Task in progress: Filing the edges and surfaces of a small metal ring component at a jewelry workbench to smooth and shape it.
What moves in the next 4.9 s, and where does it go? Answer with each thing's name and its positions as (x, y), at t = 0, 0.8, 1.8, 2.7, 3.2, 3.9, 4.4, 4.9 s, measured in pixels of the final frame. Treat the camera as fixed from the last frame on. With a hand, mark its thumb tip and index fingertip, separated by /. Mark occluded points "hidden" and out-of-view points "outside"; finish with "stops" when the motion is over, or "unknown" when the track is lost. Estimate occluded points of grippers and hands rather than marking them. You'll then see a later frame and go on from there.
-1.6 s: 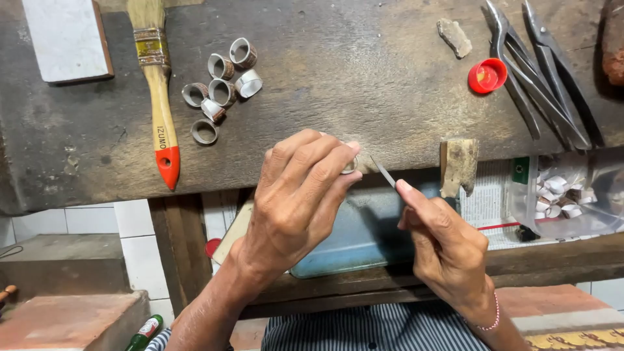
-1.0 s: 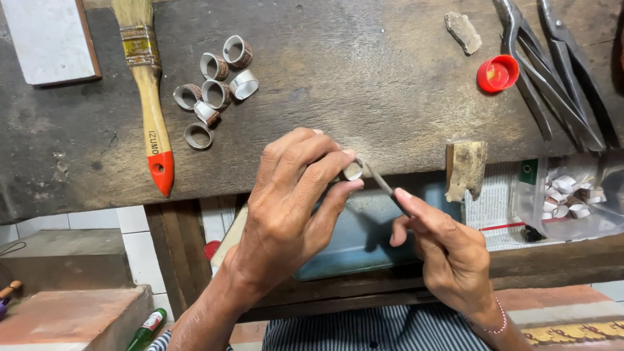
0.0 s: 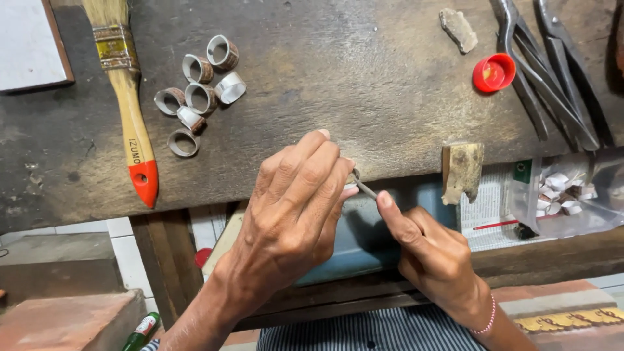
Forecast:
small silver ring: (352, 176) (350, 181) (347, 182) (347, 180) (348, 182) (344, 185) (336, 186) (336, 186)
thin metal hand file: (367, 190) (368, 188) (370, 186) (366, 177) (369, 182) (376, 197) (362, 188) (360, 181)
left hand: (352, 184)/(350, 163) (341, 180)/(349, 165) (338, 178)/(346, 171) (341, 179)/(346, 161) (340, 181)/(345, 169) (345, 190)/(343, 163) (336, 189)/(338, 172) (331, 180)/(336, 170)
right hand: (414, 224)/(386, 200) (424, 224)/(388, 198) (431, 215)/(387, 195) (421, 202)/(382, 183) (419, 213)/(385, 191) (428, 225)/(398, 204) (406, 222)/(382, 199) (412, 209)/(375, 191)

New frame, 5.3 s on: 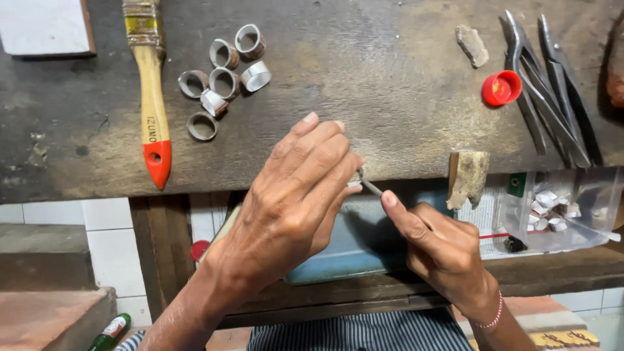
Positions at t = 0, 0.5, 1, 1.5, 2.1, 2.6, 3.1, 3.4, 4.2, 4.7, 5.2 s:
left hand: (351, 174)/(356, 165) (354, 176)/(357, 163) (353, 174)/(356, 167) (353, 172)/(356, 165) (351, 173)/(356, 162) (351, 169)/(353, 160) (359, 182)/(354, 166) (360, 188)/(358, 169) (337, 177)/(365, 157) (357, 178)/(359, 162) (353, 175)/(355, 169)

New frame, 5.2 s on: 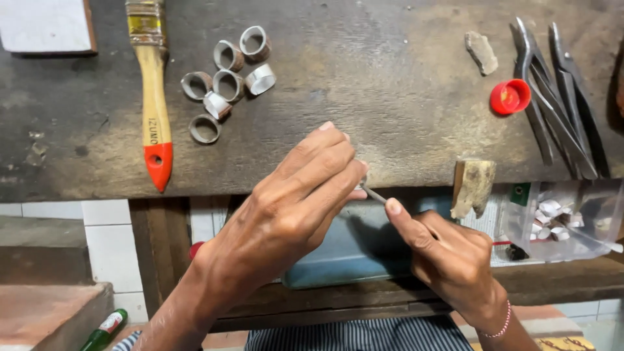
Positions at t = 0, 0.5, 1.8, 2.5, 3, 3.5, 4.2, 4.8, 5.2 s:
thin metal hand file: (376, 196) (374, 193) (373, 186) (373, 182) (377, 184) (377, 184) (374, 197) stops
left hand: (360, 181)/(362, 175) (366, 187)/(363, 172) (367, 185)/(357, 176) (365, 187)/(358, 175) (363, 190)/(357, 178) (363, 189)/(358, 175) (369, 192)/(360, 175) (366, 191)/(362, 171) (362, 186)/(363, 173)
right hand: (430, 223)/(393, 205) (427, 223)/(392, 202) (430, 211)/(386, 194) (432, 205)/(386, 187) (437, 207)/(389, 191) (437, 215)/(390, 191) (422, 228)/(388, 207) (418, 220)/(388, 198) (417, 223)/(389, 204)

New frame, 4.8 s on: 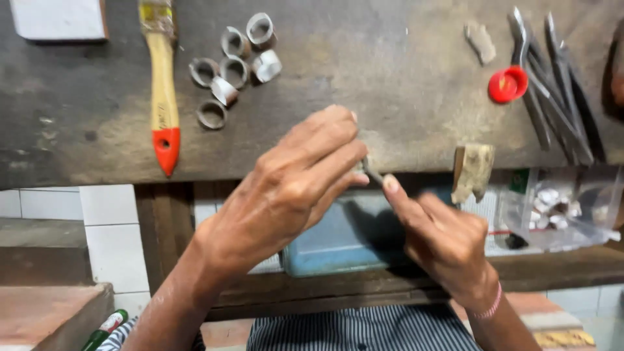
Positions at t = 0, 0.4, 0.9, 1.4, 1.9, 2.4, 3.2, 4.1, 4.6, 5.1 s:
small silver ring: (361, 166) (362, 166) (361, 165) (362, 169) (362, 166) (361, 169) (403, 204) (408, 219) (406, 218) (413, 220)
thin metal hand file: (375, 176) (375, 180) (376, 182) (377, 184) (379, 182) (378, 184) (438, 194) (416, 198) (414, 207) (424, 218)
left hand: (369, 175)/(365, 154) (364, 169)/(366, 155) (364, 167)/(365, 155) (365, 170)/(362, 158) (364, 166)/(364, 154) (365, 170)/(359, 160) (411, 215)/(398, 192) (425, 225)/(415, 206) (415, 226)/(416, 208) (415, 231)/(422, 214)
right hand: (418, 206)/(389, 185) (418, 210)/(390, 190) (415, 213)/(391, 191) (416, 215)/(393, 193) (420, 215)/(395, 192) (414, 219)/(393, 196) (444, 221)/(425, 208) (419, 220)/(408, 215) (417, 225)/(412, 222) (421, 227)/(417, 223)

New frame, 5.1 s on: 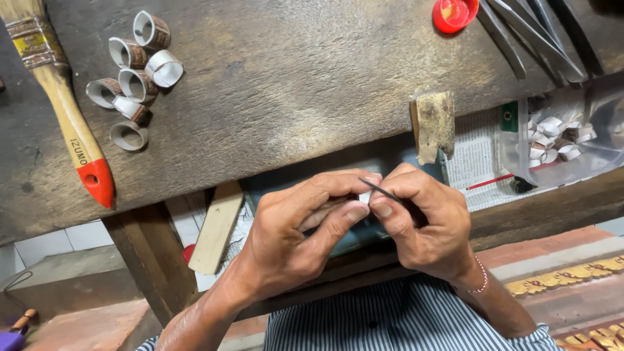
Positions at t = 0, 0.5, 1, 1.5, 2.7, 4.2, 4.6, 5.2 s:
small silver ring: (366, 197) (367, 191) (361, 194) (360, 195) (356, 184) stops
thin metal hand file: (382, 191) (374, 186) (377, 184) (376, 185) (376, 182) (369, 192) stops
left hand: (361, 211)/(370, 190) (357, 209)/(361, 181) (365, 212)/(351, 194) (364, 209)/(356, 180) (354, 205)/(346, 168) (359, 204)/(359, 167) (352, 202)/(350, 160) (353, 204)/(351, 165)
right hand: (379, 201)/(378, 197) (381, 194)/(382, 181) (378, 189)/(377, 179) (378, 187)/(378, 180) (380, 192)/(377, 177) (377, 195)/(378, 185) stops

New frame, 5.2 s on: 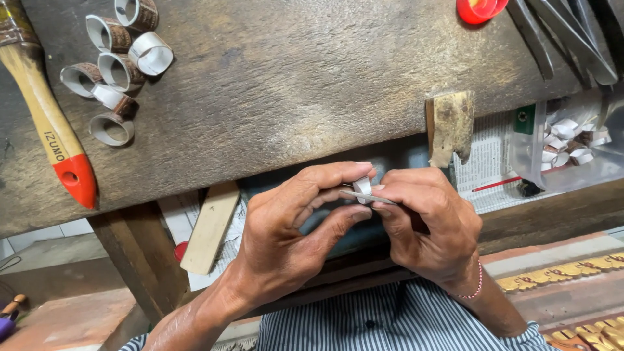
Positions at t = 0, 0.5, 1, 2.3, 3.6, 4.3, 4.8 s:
small silver ring: (363, 190) (365, 191) (369, 197) (377, 209) (372, 206) (333, 193) (286, 157)
thin metal hand file: (371, 197) (372, 197) (373, 195) (381, 194) (372, 187) (373, 178) (336, 157)
left hand: (360, 212)/(359, 170) (362, 210)/(363, 174) (366, 222)/(367, 180) (380, 232)/(375, 195) (378, 228)/(371, 191) (345, 203)/(327, 184) (294, 160)/(280, 138)
right hand: (383, 203)/(383, 192) (387, 201)/(385, 191) (385, 203)/(386, 189) (397, 197)/(392, 188) (390, 193)/(385, 182) (398, 201)/(386, 178) (373, 193)/(360, 163)

